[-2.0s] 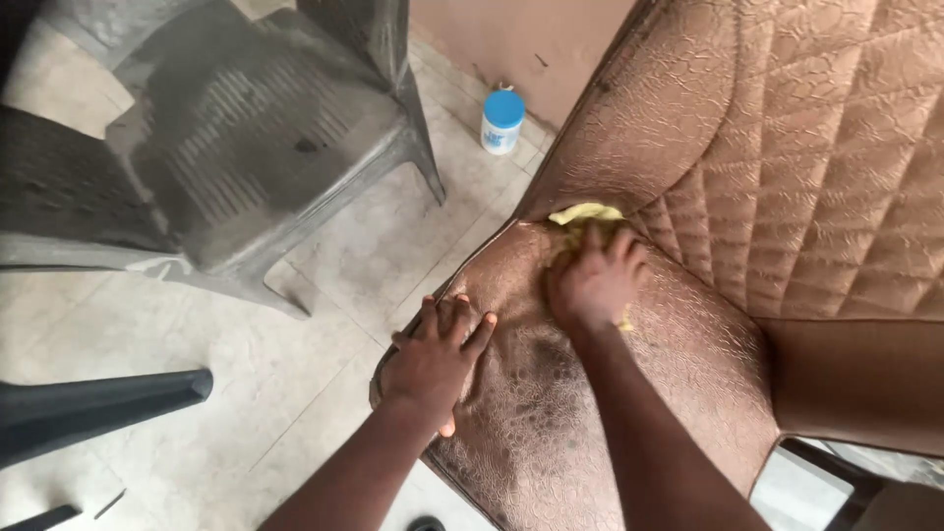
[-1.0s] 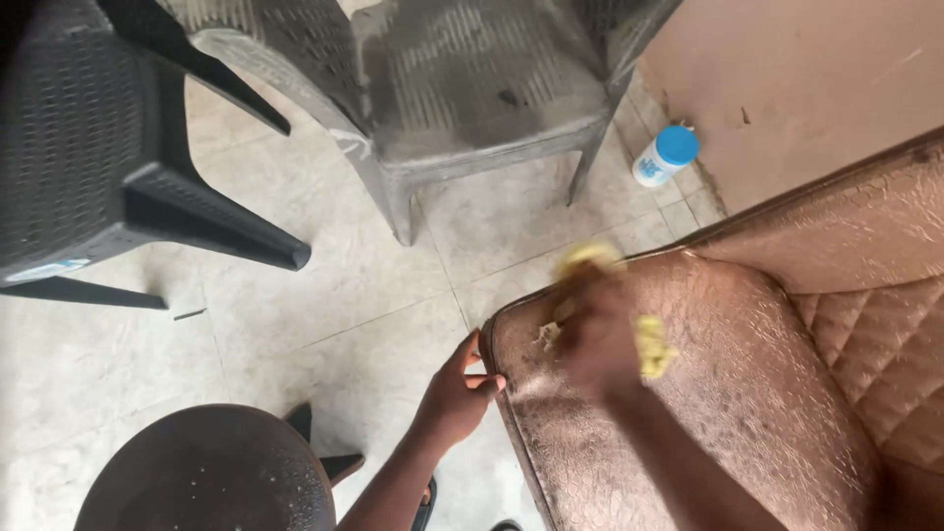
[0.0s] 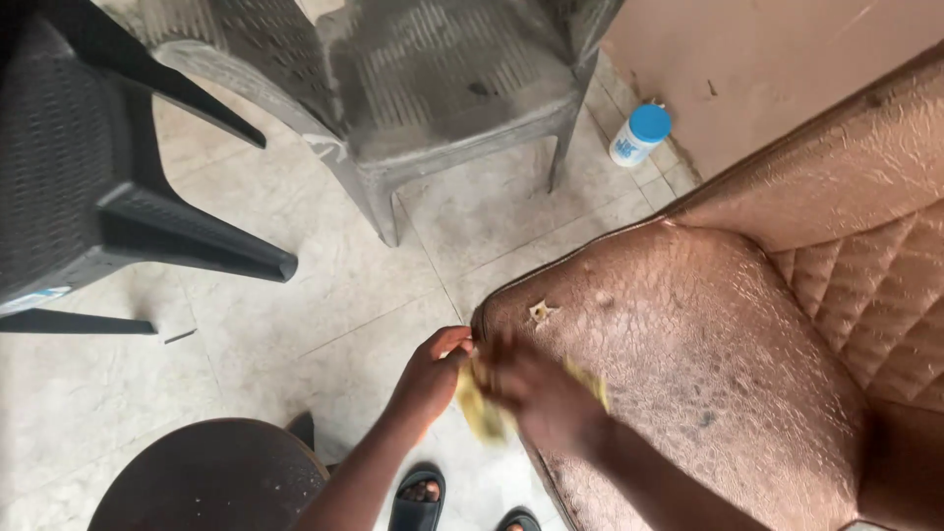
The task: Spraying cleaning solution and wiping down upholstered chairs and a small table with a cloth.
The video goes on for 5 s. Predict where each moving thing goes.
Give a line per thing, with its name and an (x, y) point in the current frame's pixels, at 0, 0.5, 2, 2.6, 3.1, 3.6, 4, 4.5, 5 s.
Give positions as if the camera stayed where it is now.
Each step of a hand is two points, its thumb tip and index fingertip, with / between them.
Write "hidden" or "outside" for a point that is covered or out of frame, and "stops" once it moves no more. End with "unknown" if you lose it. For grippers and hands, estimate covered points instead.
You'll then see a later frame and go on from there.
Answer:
yellow cleaning cloth: (501, 395) (729, 344) (738, 259) (789, 363) (845, 450) (829, 441) (818, 464) outside outside
left hand: (465, 352)/(476, 336) (531, 364)/(551, 295) (560, 384)/(578, 262) (546, 388)/(566, 267) (577, 413)/(644, 312) (596, 460)/(677, 361) (597, 465)/(673, 367) (593, 469)/(670, 368) outside
right hand: (497, 400)/(470, 386) (710, 378)/(697, 359) (717, 329)/(728, 312) (792, 420)/(797, 371) (806, 501)/(826, 459) (758, 499)/(810, 453) (763, 516)/(845, 489) outside outside

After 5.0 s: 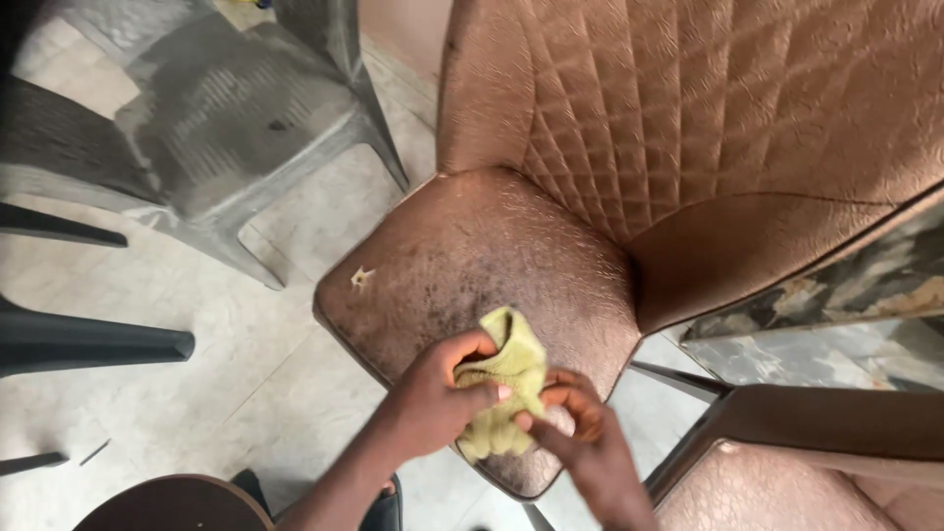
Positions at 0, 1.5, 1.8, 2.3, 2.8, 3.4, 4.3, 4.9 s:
yellow cleaning cloth: (501, 381) (445, 235) (541, 227) (318, 248) (385, 321) (544, 356) (595, 345) (509, 296)
left hand: (507, 386)/(509, 367) (361, 318)/(342, 253) (370, 321)/(344, 259) (350, 323)/(346, 285) (324, 285)/(333, 271) (395, 344)/(387, 270) (386, 356)/(403, 263) (386, 359)/(401, 270)
right hand: (528, 420)/(532, 392) (432, 284)/(419, 248) (519, 261)/(515, 245) (331, 282)/(309, 257) (399, 363)/(380, 331) (538, 381)/(547, 348) (578, 376)/(597, 346) (485, 344)/(507, 314)

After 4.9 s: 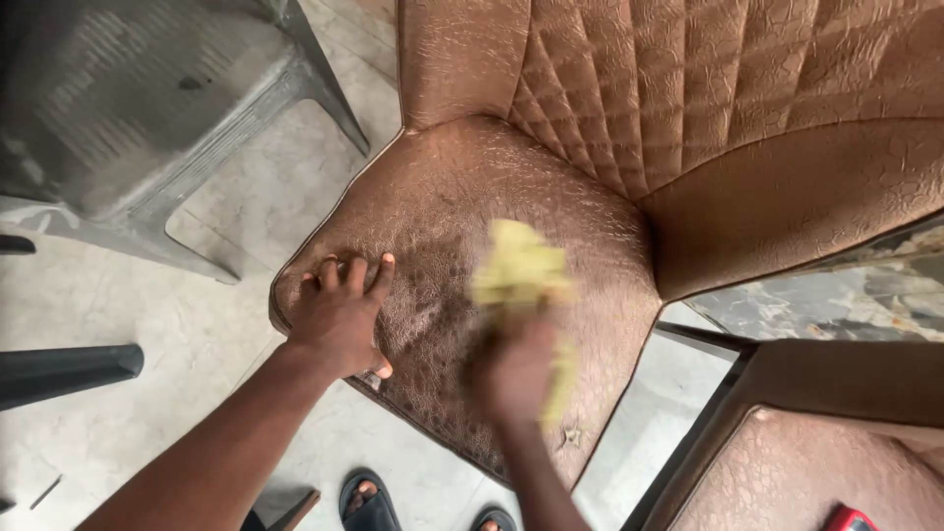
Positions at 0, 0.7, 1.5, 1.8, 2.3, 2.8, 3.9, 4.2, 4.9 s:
yellow cleaning cloth: (524, 283) (454, 164) (443, 159) (539, 172) (615, 330) (521, 278) (535, 195) (483, 197) (370, 175)
left hand: (385, 381)/(387, 267) (387, 381)/(386, 260) (379, 380)/(385, 269) (381, 383)/(388, 265) (386, 393)/(387, 271) (379, 392)/(378, 267) (332, 314)/(327, 217) (333, 316)/(327, 213) (329, 328)/(305, 267)
right hand: (502, 345)/(524, 306) (460, 235)/(460, 226) (450, 187)/(449, 165) (555, 209)/(543, 171) (603, 311)/(633, 319) (499, 334)/(497, 296) (505, 270)/(527, 228) (510, 260)/(495, 243) (397, 205)/(367, 183)

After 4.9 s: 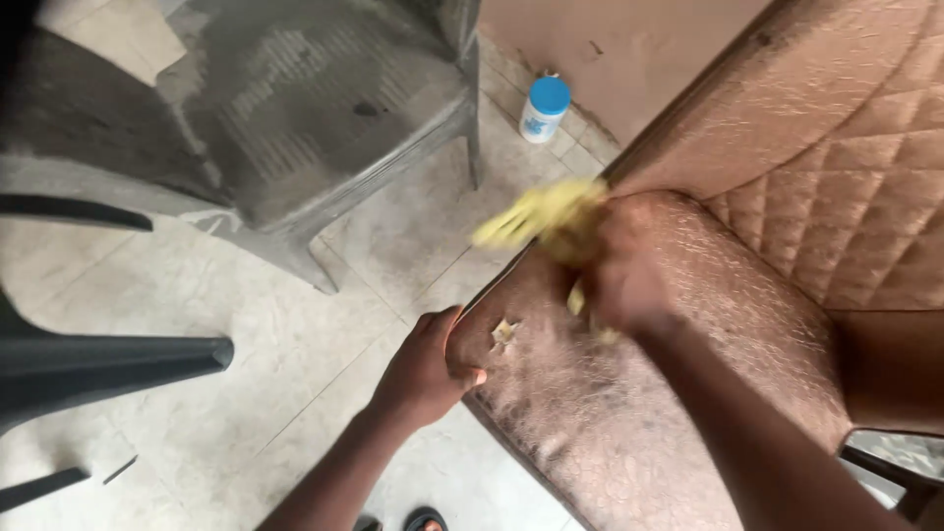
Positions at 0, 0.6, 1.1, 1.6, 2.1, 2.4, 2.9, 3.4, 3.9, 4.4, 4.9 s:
yellow cleaning cloth: (552, 224) (511, 246) (550, 490) (528, 322) (661, 327) (756, 329) (801, 374) (800, 370) (734, 374) (713, 272) (589, 225)
left hand: (484, 376)/(461, 304) (428, 415)/(440, 391) (427, 463)/(436, 449) (444, 447)/(444, 436) (511, 360)/(485, 267) (505, 363)/(477, 255) (497, 363)/(479, 256) (550, 403)/(513, 266) (529, 399)/(507, 260) stops
right hand: (574, 260)/(546, 231) (494, 320)/(481, 272) outside (566, 379)/(559, 354) (606, 372)/(627, 334) (720, 391)/(747, 337) (755, 439)/(786, 390) (774, 422)/(825, 380) (740, 427)/(767, 385) (680, 335)/(685, 293) (578, 300)/(568, 235)

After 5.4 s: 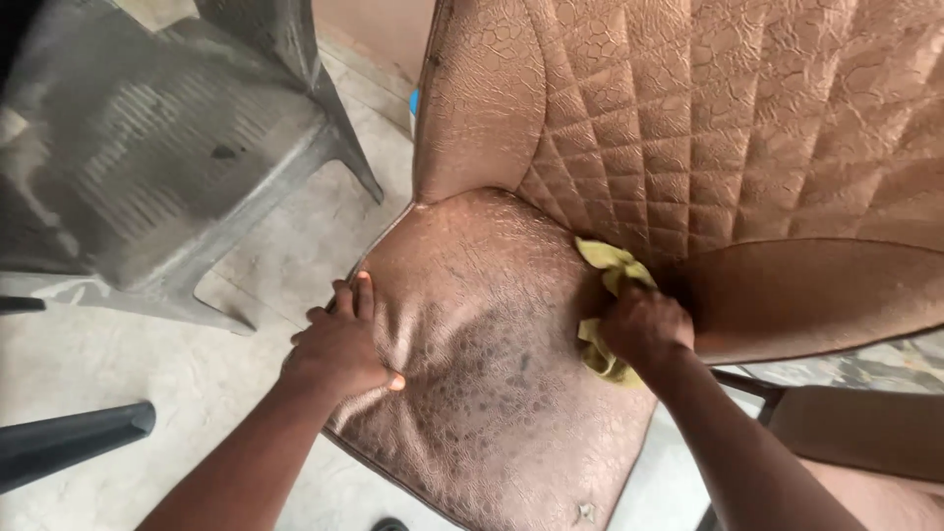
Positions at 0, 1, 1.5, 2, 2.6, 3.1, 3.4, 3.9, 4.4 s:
yellow cleaning cloth: (612, 288) (450, 353) (422, 302) (297, 317) (617, 294) (574, 242) (431, 226) (611, 291) (645, 364)
left hand: (398, 386)/(357, 272) (387, 409)/(332, 299) (333, 375)/(320, 338) (288, 325)/(313, 330) (396, 429)/(396, 305) (395, 426)/(400, 298) (392, 429)/(398, 302) (388, 427)/(398, 303) (396, 422)/(398, 300)
right hand: (616, 307)/(630, 310) (472, 402)/(479, 366) (456, 341)/(440, 339) (313, 352)/(291, 315) (554, 354)/(550, 317) (561, 281)/(576, 246) (466, 273)/(437, 238) (599, 316)/(617, 286) (615, 408)/(632, 368)

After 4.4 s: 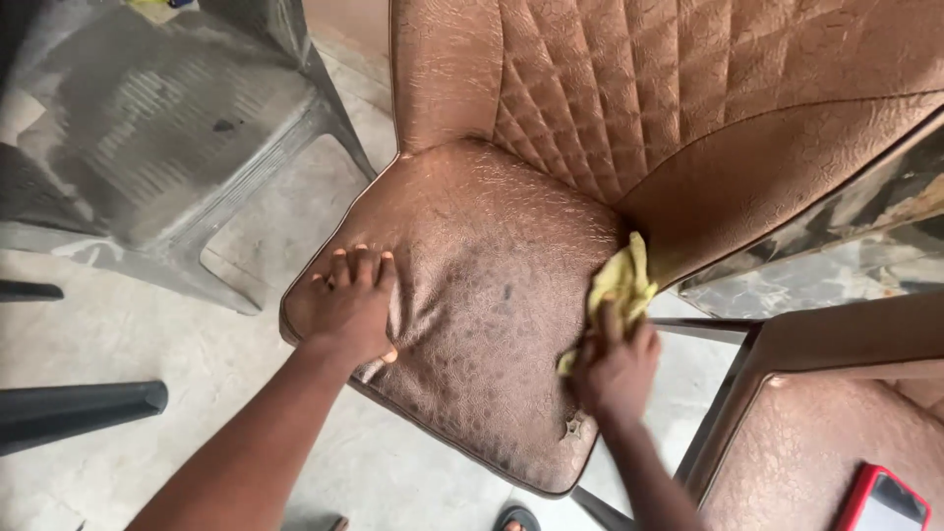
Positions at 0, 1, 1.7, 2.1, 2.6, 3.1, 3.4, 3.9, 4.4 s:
yellow cleaning cloth: (619, 292) (589, 401) (533, 415) (594, 319) (516, 318) (516, 282) (534, 293) (444, 286) (486, 224)
left hand: (391, 361)/(385, 250) (489, 421)/(505, 313) (484, 412)/(506, 309) (491, 414)/(504, 310) (463, 292)/(464, 255) (468, 389)/(462, 370) (447, 340)/(438, 313) (351, 356)/(336, 281) (346, 364)/(331, 278)
right hand: (594, 336)/(607, 297) (579, 467)/(584, 425) (514, 460)/(518, 422) (557, 344)/(564, 307) (600, 269)/(594, 233) (640, 301)/(634, 271) (642, 281)/(640, 236) (421, 296)/(460, 255) (458, 240)/(481, 209)

